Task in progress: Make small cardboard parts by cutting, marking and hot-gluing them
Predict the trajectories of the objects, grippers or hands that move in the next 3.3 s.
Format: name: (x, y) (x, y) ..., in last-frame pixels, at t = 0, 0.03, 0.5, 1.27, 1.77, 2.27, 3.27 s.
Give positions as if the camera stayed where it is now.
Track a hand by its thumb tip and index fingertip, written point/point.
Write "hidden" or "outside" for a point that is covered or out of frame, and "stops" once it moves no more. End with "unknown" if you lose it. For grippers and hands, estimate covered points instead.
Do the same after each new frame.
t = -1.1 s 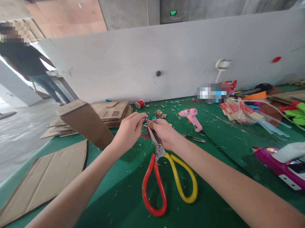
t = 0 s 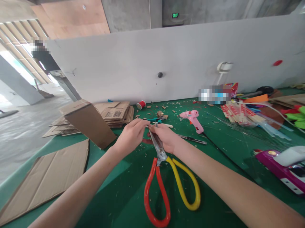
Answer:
scissors with red and yellow handles: (163, 161) (163, 161) (162, 157) (165, 153) (150, 152) (136, 150) (136, 150)
small cardboard piece: (150, 125) (150, 125) (144, 119) (144, 121) (147, 120) (142, 116) (158, 131)
left hand: (145, 125)/(151, 125) (145, 126)/(151, 126) (142, 118)/(146, 116) (146, 117)/(143, 116) (147, 116)/(149, 114) (140, 111)/(142, 109) (153, 132)/(154, 135)
right hand: (146, 125)/(149, 129) (145, 125)/(149, 129) (146, 121)/(150, 127) (153, 121)/(156, 124) unknown

